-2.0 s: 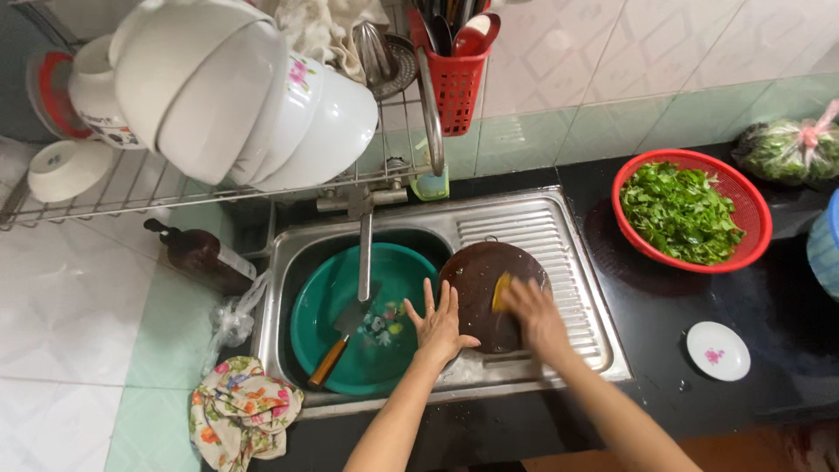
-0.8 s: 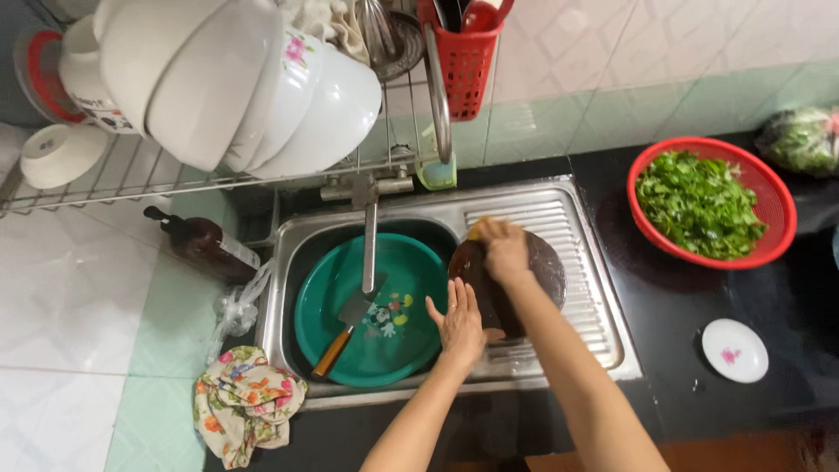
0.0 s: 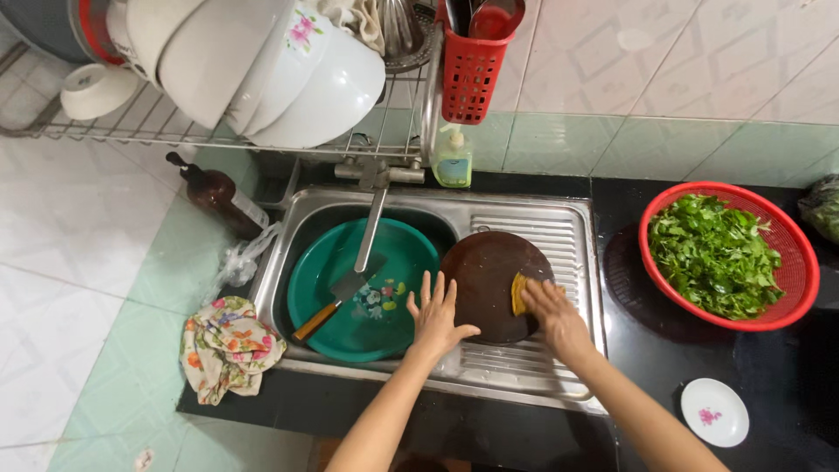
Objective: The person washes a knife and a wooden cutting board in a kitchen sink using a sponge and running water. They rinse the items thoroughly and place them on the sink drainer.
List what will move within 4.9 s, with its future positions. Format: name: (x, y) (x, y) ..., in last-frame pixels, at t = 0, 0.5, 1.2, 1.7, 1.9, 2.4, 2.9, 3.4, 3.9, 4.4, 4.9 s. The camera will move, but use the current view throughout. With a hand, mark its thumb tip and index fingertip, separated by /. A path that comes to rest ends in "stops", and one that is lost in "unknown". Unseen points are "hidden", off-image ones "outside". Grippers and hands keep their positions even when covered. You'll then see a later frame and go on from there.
round dark wooden cutting board: (496, 287) (494, 278) (493, 283) (479, 273) (480, 269) (483, 272) (490, 268) (491, 270) (493, 269) (487, 263) (488, 261)
yellow scouring sponge: (520, 294) (461, 243) (503, 238) (460, 272) (477, 310) (504, 233) (507, 295) (477, 227) (526, 294) (481, 219) (501, 284)
left hand: (478, 334)/(452, 284) (485, 331)/(440, 276) (492, 334)/(446, 278) (459, 329)/(432, 275) (473, 338)/(442, 285) (481, 326)/(456, 286) (487, 325)/(448, 275) (493, 323)/(451, 277) (473, 312)/(446, 269) (481, 310)/(444, 248) (482, 312)/(440, 258)
right hand: (551, 319)/(525, 288) (478, 271)/(463, 244) (521, 266)/(508, 237) (455, 321)/(437, 288) (506, 328)/(473, 310) (516, 257)/(504, 231) (523, 315)/(500, 292) (487, 252)/(469, 226) (551, 312)/(523, 287) (484, 245)/(471, 218) (528, 308)/(496, 288)

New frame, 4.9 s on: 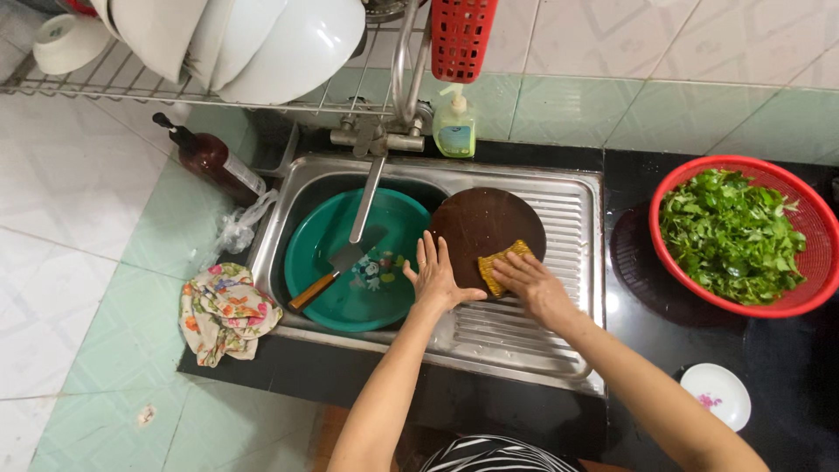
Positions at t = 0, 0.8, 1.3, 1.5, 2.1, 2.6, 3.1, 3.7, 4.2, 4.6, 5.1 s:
round dark wooden cutting board: (488, 241) (508, 241) (504, 242) (499, 246) (504, 247) (503, 248) (496, 257) stops
yellow scouring sponge: (503, 265) (485, 212) (541, 255) (530, 212) (467, 265) (552, 280) (507, 248) stops
cleaver knife with wooden handle: (334, 273) (334, 273) (334, 273) (334, 273) (334, 273) (334, 273) (334, 273) (351, 269) (347, 267) (334, 265) (346, 282)
left hand: (480, 294)/(438, 237) (481, 288)/(446, 247) (458, 282)/(447, 255) (456, 289)/(445, 258) (445, 289)/(445, 260) (447, 290)/(443, 260) (394, 285)/(391, 266) (350, 283)/(340, 275) (342, 283)/(343, 277) (318, 286)/(321, 276) (351, 285)/(348, 289)
right hand: (527, 290)/(494, 269) (493, 237)/(476, 216) (558, 274)/(530, 251) (533, 237)/(520, 208) (472, 291)/(451, 278) (568, 301)/(544, 288) (483, 273)/(476, 254) (396, 263)/(398, 258) (393, 253)/(390, 246) (382, 248)/(372, 249) (391, 257)/(383, 259)

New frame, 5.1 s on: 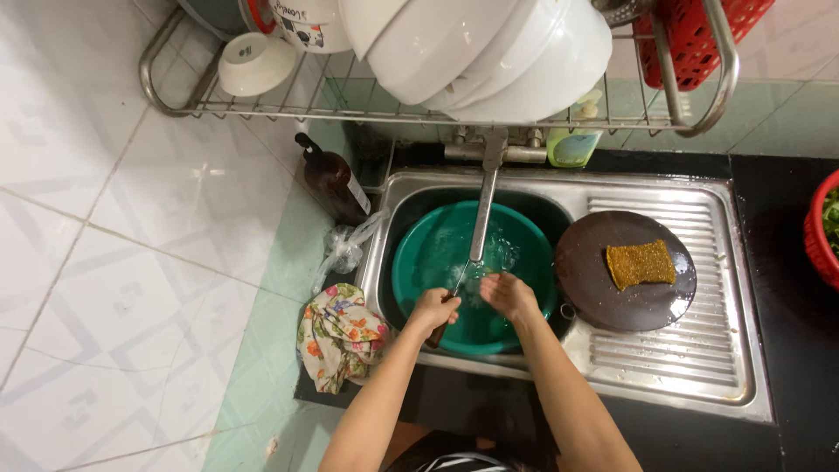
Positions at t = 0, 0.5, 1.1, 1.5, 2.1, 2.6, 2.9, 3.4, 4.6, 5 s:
cleaver knife with wooden handle: (452, 296) (456, 292) (458, 316) (498, 286) (622, 307) (717, 295) (804, 307) outside outside outside
left hand: (459, 299)/(454, 303) (455, 287)/(456, 299) (463, 288)/(468, 293) (494, 296)/(496, 296) (517, 310)/(520, 303) (557, 290)/(540, 275) (575, 285)/(546, 274) (572, 280)/(550, 270) outside outside
right hand: (502, 269)/(489, 272) (509, 279)/(516, 281) (472, 283)/(463, 292) (496, 324)/(502, 280) (660, 345)/(640, 301) (761, 362)/(752, 312) (825, 372)/(833, 332) outside outside outside

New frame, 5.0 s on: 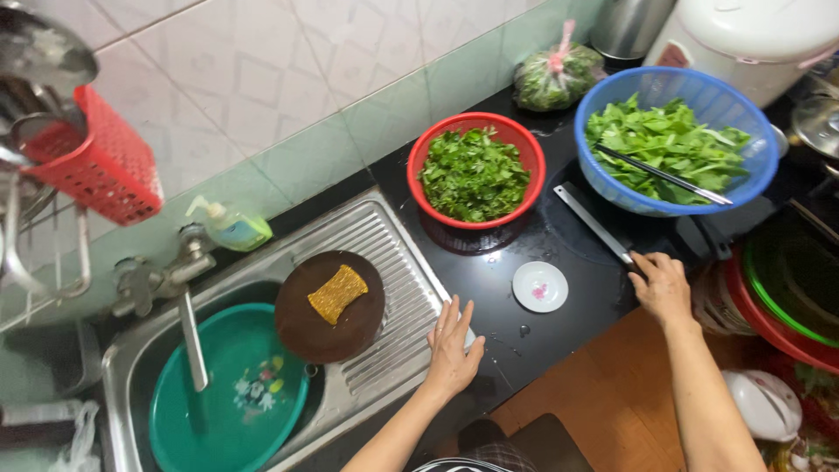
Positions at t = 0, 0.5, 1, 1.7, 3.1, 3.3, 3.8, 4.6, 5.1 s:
round dark wooden cutting board: (329, 307) (329, 307) (337, 299) (339, 319) (269, 370) (272, 371) (276, 367) (250, 368) (249, 349)
yellow scouring sponge: (337, 294) (337, 294) (337, 294) (343, 298) (287, 343) (275, 347) (230, 399) (271, 345) (221, 374)
left hand: (482, 341)/(469, 303) (460, 330)/(439, 288) (319, 336)/(284, 323) (279, 355)/(283, 347) (216, 409)/(218, 407) (226, 404)/(239, 404) (185, 429)/(222, 405) (225, 413)/(169, 421) (232, 420)/(190, 399)
right hand: (630, 276)/(633, 255) (498, 279)/(499, 243) (369, 306)/(370, 265) (343, 306)/(347, 298) (265, 371)/(255, 343) (245, 379)/(245, 343) (211, 446)/(188, 423) (241, 395)/(241, 357) (230, 401)/(195, 403)

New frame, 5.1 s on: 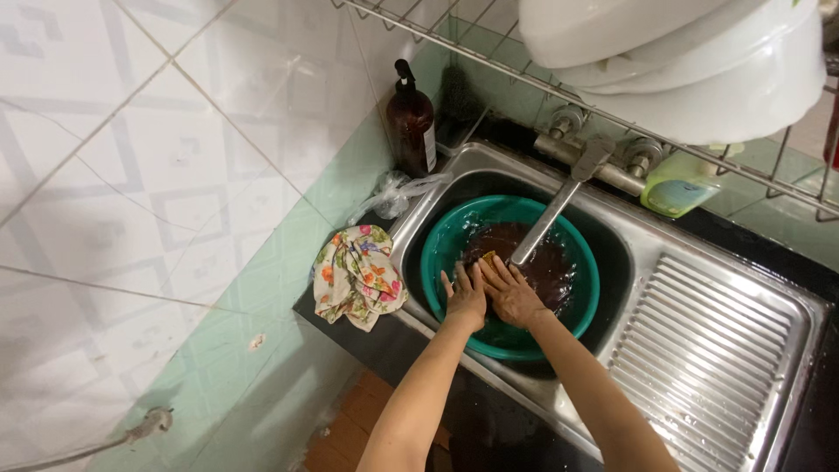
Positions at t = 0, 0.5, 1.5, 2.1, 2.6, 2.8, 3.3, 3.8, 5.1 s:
yellow scouring sponge: (492, 266) (545, 256) (496, 252) (545, 267) (521, 301) (515, 291) (515, 232) (537, 273) (541, 280)
left hand: (475, 311)/(473, 263) (472, 304)/(476, 270) (480, 302)/(477, 266) (490, 312)/(488, 282) (489, 322)/(479, 267) (489, 322)/(477, 266) (485, 317)/(480, 270) (494, 324)/(482, 278) (495, 314)/(475, 272)
right hand: (494, 302)/(476, 272) (537, 282)/(535, 251) (497, 268)/(492, 241) (546, 296)/(548, 269) (504, 327)/(495, 301) (497, 321)/(488, 298) (506, 255)/(506, 228) (530, 299)/(533, 270) (514, 296)/(533, 265)

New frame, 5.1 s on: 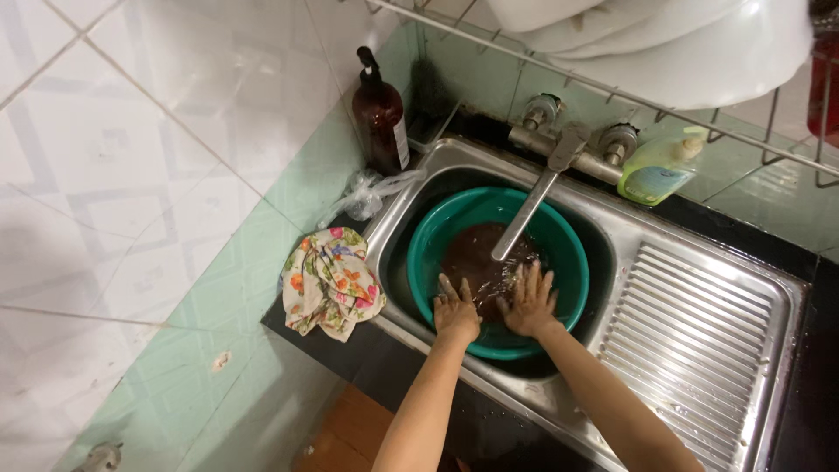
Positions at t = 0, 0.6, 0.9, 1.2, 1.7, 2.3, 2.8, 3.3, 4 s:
round dark wooden cutting board: (493, 271) (503, 273) (499, 280) (497, 288) (494, 297) (456, 294) (485, 288) (534, 328) (504, 304)
yellow scouring sponge: (528, 282) (495, 252) (479, 238) (524, 251) (527, 311) (548, 309) (566, 290) (594, 309) (553, 279)
left hand: (481, 319)/(460, 275) (475, 320)/(447, 264) (481, 316)/(446, 269) (470, 287)/(437, 278) (472, 294)/(443, 286) (444, 289)/(410, 269) (462, 306)/(440, 264) (505, 347)/(525, 316) (474, 320)/(476, 285)
right hand: (501, 299)/(520, 266) (469, 277)/(454, 254) (493, 248)/(482, 228) (527, 270)/(533, 243) (534, 324)/(534, 317) (553, 320)/(553, 306) (582, 293)/(568, 275) (600, 309)/(583, 299) (554, 286)/(553, 282)

